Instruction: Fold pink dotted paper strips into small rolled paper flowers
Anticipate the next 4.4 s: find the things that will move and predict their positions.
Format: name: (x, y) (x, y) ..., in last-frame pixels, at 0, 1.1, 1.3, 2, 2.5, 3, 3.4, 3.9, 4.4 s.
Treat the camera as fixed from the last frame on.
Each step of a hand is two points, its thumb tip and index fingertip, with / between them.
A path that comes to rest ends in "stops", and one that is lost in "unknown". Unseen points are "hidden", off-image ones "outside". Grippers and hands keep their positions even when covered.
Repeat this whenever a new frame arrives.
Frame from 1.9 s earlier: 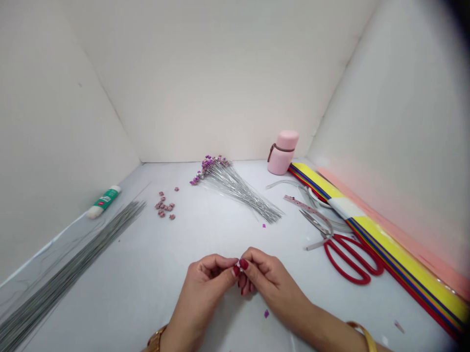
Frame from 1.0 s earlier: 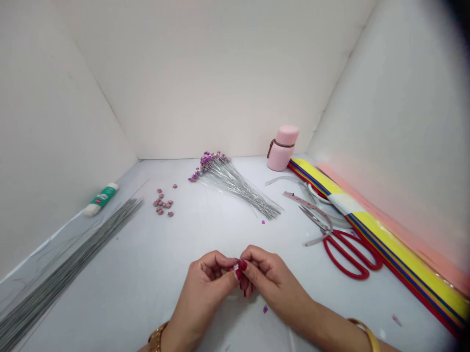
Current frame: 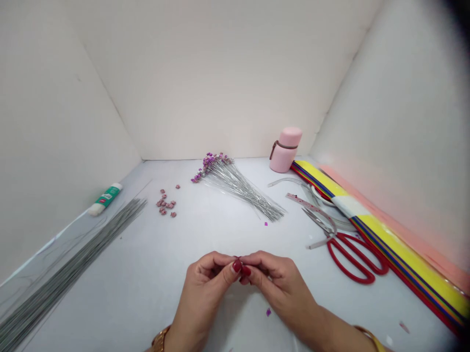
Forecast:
left hand: (242, 265)/(243, 271) (238, 273)/(247, 268) (238, 274)/(248, 275) (237, 269)/(246, 266) (239, 262)/(246, 263) (239, 270)/(245, 260) (236, 269)/(243, 267) (235, 273)/(243, 272) (234, 274)/(242, 271)
right hand: (245, 269)/(236, 271) (247, 266)/(236, 264) (247, 269)/(237, 270) (248, 266)/(237, 262) (248, 263)/(236, 261) (246, 262)/(241, 263) (246, 264)/(237, 262) (247, 269)/(237, 263) (249, 269)/(238, 269)

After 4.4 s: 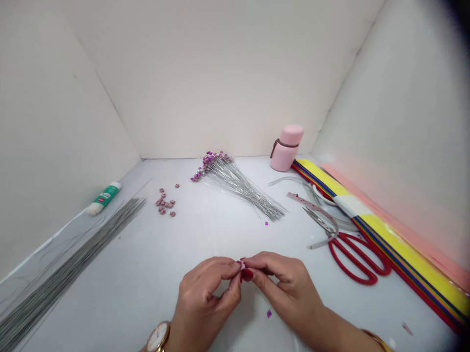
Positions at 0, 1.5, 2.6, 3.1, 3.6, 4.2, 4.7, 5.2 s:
left hand: (235, 275)/(243, 273) (238, 273)/(245, 273) (240, 273)/(249, 262) (240, 273)/(248, 267) (238, 270)/(246, 266) (240, 270)/(248, 262) (237, 270)/(248, 267) (235, 270)/(243, 268)
right hand: (250, 270)/(239, 271) (252, 270)/(240, 269) (249, 266)/(242, 263) (251, 269)/(240, 265) (253, 267)/(240, 263) (251, 263)/(241, 259) (253, 266)/(239, 262) (253, 268)/(238, 263)

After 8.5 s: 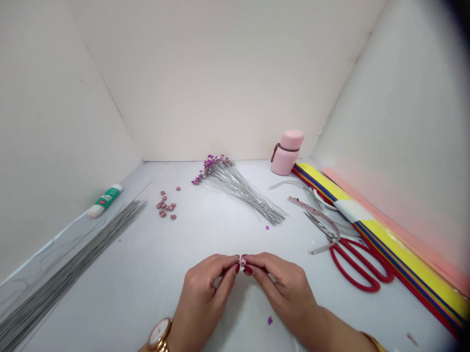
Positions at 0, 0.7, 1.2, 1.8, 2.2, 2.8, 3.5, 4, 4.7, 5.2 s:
pink dotted paper strip: hidden hidden hidden hidden hidden hidden (238, 258) (232, 268) (223, 241) (210, 241)
bunch of pink dotted paper strips: (320, 213) (320, 213) (320, 213) (320, 213) (320, 213) (320, 213) (244, 282) (241, 287) (283, 223) (341, 203)
left hand: (235, 271)/(244, 264) (235, 270)/(242, 276) (233, 269)/(243, 262) (236, 273)/(245, 270) (234, 269)/(243, 268) (212, 249)/(213, 233) (240, 274)/(236, 276) (237, 267)/(238, 282) (217, 250)/(211, 262) (213, 250)/(199, 266)
right hand: (254, 267)/(241, 264) (250, 270)/(238, 270) (251, 268)/(238, 263) (252, 270)/(237, 269) (243, 263)/(242, 280) (312, 212)/(304, 205) (243, 267)/(248, 274) (235, 278)/(242, 280) (284, 218)/(288, 229) (347, 189)/(354, 212)

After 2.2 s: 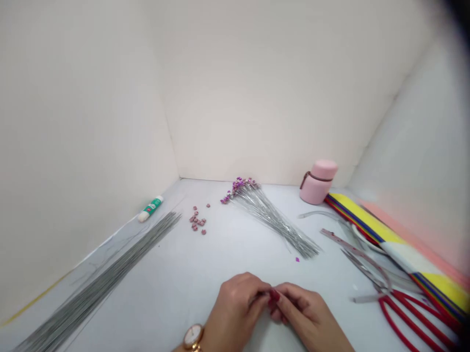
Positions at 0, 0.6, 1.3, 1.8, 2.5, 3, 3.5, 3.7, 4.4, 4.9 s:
pink dotted paper strip: hidden hidden (268, 285) (262, 293) (254, 263) (243, 260) (270, 285) (272, 286) (271, 285) (279, 285)
bunch of pink dotted paper strips: (360, 253) (360, 253) (277, 310) (274, 315) (316, 257) (384, 244) (343, 247) stops
left hand: (263, 296)/(274, 296) (239, 271)/(240, 254) (271, 301)/(266, 304) (268, 293)/(268, 310) (249, 270)/(244, 281) (245, 270)/(233, 282) (265, 282)/(260, 311) (269, 284)/(271, 308) (260, 291)/(272, 290) (278, 302)/(290, 305)
right hand: (273, 291)/(271, 310) (350, 250)/(340, 240) (274, 295)/(278, 305) (266, 305)/(272, 309) (318, 250)/(323, 263) (392, 230)/(404, 257) (297, 282)/(288, 261) (293, 287)/(280, 284) (280, 291)/(278, 289) (281, 289)/(283, 289)

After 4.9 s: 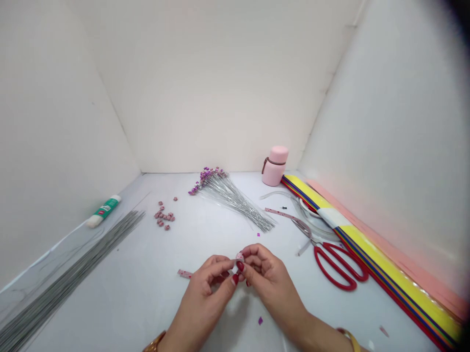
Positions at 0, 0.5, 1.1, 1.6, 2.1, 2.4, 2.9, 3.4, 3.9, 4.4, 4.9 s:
pink dotted paper strip: (239, 259) (221, 258) (222, 265) (222, 263) (237, 276) (247, 268) (245, 266) (247, 267) (243, 263) (244, 257) (243, 258)
left hand: (238, 273)/(247, 273) (224, 257)/(228, 265) (223, 256)/(225, 265) (219, 255)/(221, 259) (233, 274)/(238, 279) (236, 281)/(237, 295) (236, 283)/(243, 305) (240, 284)/(246, 301) (237, 274)/(241, 275) (233, 279)/(241, 284) (234, 278)/(242, 282)
right hand: (239, 262)/(242, 261) (241, 280)/(223, 276) (234, 280)/(236, 284) (233, 270)/(236, 279) (235, 265)/(232, 273) (260, 239)/(259, 243) (242, 256)/(238, 267) (241, 259)/(248, 277) (240, 260)/(245, 275) (239, 264)/(243, 279) (237, 265)/(245, 282)

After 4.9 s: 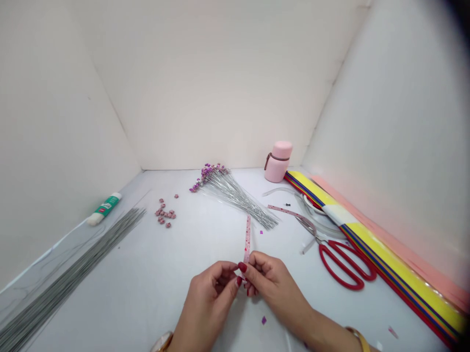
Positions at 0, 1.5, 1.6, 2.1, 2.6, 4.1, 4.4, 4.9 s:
pink dotted paper strip: (246, 257) (245, 258) (246, 255) (245, 258) (245, 258) (238, 266) (239, 267) (241, 277)
left hand: (237, 277)/(245, 282) (237, 274)/(245, 282) (236, 276)/(244, 285) (240, 276)/(243, 287) (238, 277)/(248, 292) (234, 265)/(234, 275) (233, 271)/(237, 262) (237, 268)/(238, 275)
right hand: (240, 264)/(248, 282) (242, 263)/(246, 279) (243, 261)/(246, 276) (243, 262)/(249, 281) (243, 259)/(247, 279) (239, 274)/(235, 281) (239, 269)/(238, 281) (238, 272)/(239, 282)

